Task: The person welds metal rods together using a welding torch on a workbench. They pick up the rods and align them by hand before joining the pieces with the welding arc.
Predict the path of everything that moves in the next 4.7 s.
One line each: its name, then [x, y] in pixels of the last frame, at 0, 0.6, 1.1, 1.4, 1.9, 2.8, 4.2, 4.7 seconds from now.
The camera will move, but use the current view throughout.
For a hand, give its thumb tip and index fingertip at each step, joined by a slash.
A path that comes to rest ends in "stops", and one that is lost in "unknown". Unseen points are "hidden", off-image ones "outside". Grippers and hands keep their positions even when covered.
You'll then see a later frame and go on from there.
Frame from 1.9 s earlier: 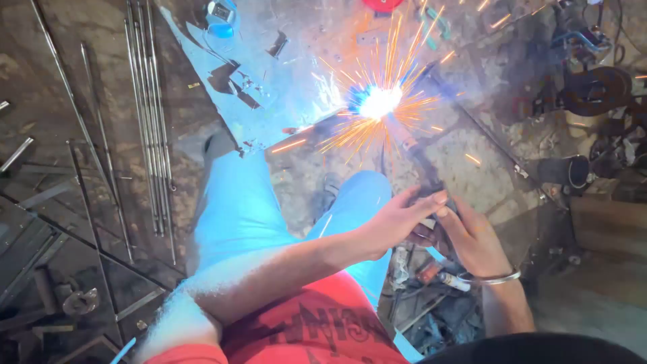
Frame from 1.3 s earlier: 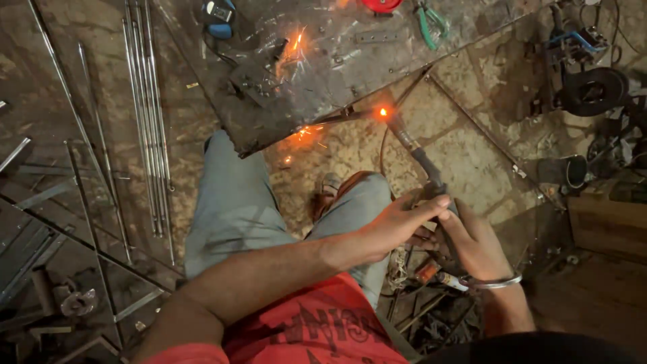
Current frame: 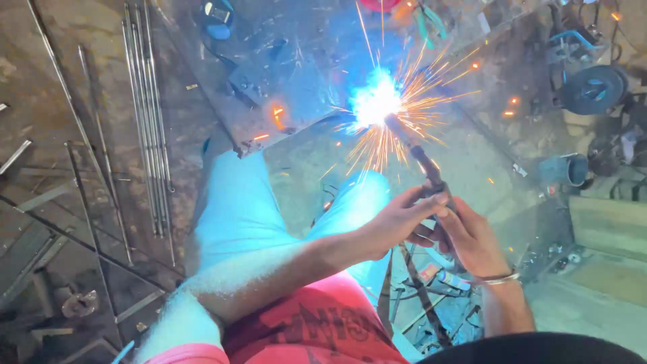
welding torch: [432, 172] [432, 172] [435, 170] [434, 171] [436, 170] [433, 172] [412, 186] [431, 173]
left hand: [441, 197]/[445, 192] [440, 197]/[444, 196] [442, 196]/[441, 190] [441, 195]/[447, 191] [443, 196]/[442, 192] [442, 196]/[441, 193] [423, 218]/[416, 210] [346, 150]/[310, 139]
right hand: [441, 209]/[431, 204] [442, 208]/[433, 204] [445, 207]/[442, 197] [443, 207]/[433, 203] [444, 205]/[437, 195] [445, 212]/[433, 199] [414, 228]/[414, 217] [430, 208]/[418, 210]

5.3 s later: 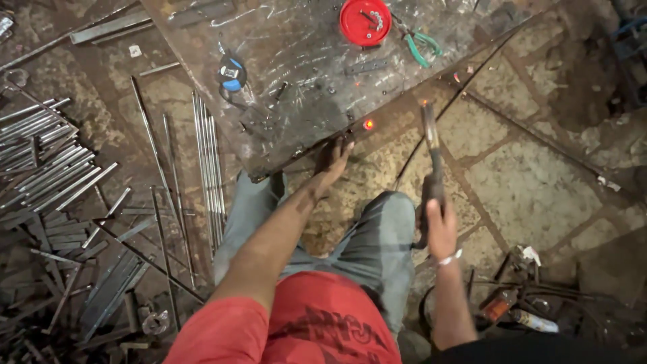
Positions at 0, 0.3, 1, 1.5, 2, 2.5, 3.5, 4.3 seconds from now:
welding torch: [437, 172] [335, 177] [367, 162] [468, 201] [490, 209] [487, 217] [484, 219] [478, 212]
long steel rod: [342, 139] [346, 134] [346, 153] [338, 164] [305, 167] [288, 170] [165, 89] [367, 143]
left hand: [351, 143]/[343, 134] [349, 140]/[342, 134] [351, 154]/[349, 146] [342, 160]/[340, 154] [251, 165]/[244, 154] [179, 168]/[190, 169] [455, 47]/[426, 32] [358, 179]/[357, 173]
right hand: [428, 200]/[422, 198] [347, 207]/[361, 184] [351, 182]/[376, 171] [437, 227]/[461, 220] [459, 226]/[475, 223] [460, 232]/[476, 229] [456, 237]/[472, 233] [453, 230]/[469, 224]

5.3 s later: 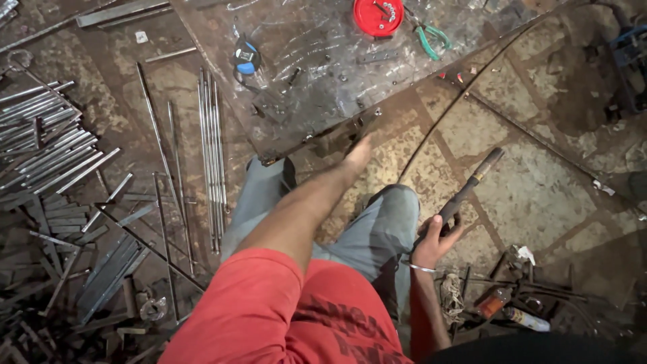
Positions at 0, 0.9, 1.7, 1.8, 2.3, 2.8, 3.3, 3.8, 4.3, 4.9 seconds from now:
welding torch: [462, 194] [418, 185] [413, 179] [414, 178] [432, 182] [439, 168] [430, 158] [430, 156] stops
long steel rod: [359, 136] [353, 143] [341, 138] [351, 127] [350, 126] [351, 129] [357, 133] [360, 135] [359, 136] [364, 133]
left hand: [360, 162]/[365, 151] [372, 170]/[367, 160] [349, 143]/[345, 136] [347, 137]/[345, 138] [340, 133]/[336, 127] [341, 133]/[335, 121] [341, 138]/[335, 128] [340, 139]/[333, 128] [341, 143]/[335, 130] [341, 147]/[336, 133]
right hand: [437, 216]/[453, 210] [409, 213]/[422, 200] [408, 210]/[414, 197] [407, 211]/[414, 196] [424, 216]/[430, 201] [439, 203]/[443, 206] [442, 187]/[438, 198] [444, 184]/[443, 201] [436, 182]/[431, 191] [440, 183]/[438, 190]

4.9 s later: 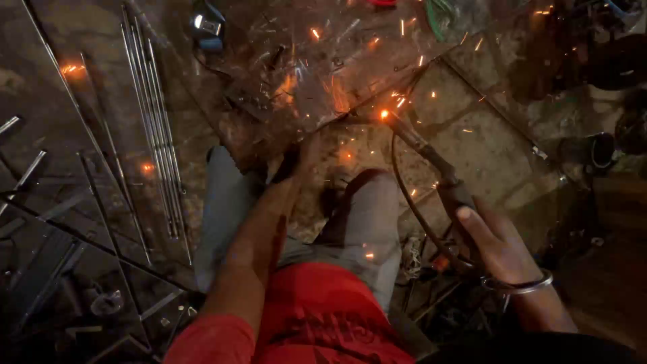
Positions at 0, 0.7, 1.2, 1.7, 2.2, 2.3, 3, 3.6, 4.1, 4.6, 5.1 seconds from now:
right hand: [463, 211]/[452, 211] [461, 218]/[447, 213] [463, 215]/[451, 216] [461, 214]/[451, 220] [460, 218]/[449, 224] [460, 220]/[448, 221] [460, 221]/[451, 222] [459, 218]/[452, 225] [459, 222]/[443, 211] [462, 217]/[449, 216] [460, 217]/[452, 222]

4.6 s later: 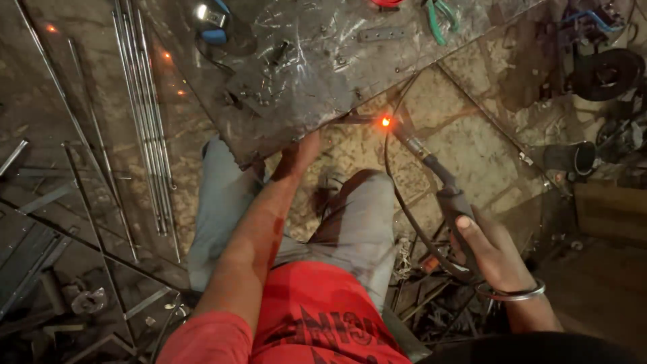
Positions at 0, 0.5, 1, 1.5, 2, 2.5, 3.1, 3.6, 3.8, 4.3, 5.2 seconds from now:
left hand: [323, 120]/[313, 99] [325, 119]/[313, 98] [332, 112]/[305, 88] [323, 123]/[304, 100] [321, 123]/[304, 101] [320, 124]/[307, 102] [320, 123]/[310, 102] [320, 123]/[312, 103] [319, 122]/[312, 104] [319, 122]/[313, 104] [322, 115]/[317, 99]
right hand: [463, 215]/[448, 213] [461, 215]/[451, 220] [461, 220]/[449, 212] [464, 215]/[450, 200] [468, 213]/[452, 195] [469, 214]/[455, 205] [466, 211]/[449, 195] [466, 212]/[450, 203] [466, 210]/[453, 197] [466, 212]/[457, 216] [464, 214]/[451, 207]

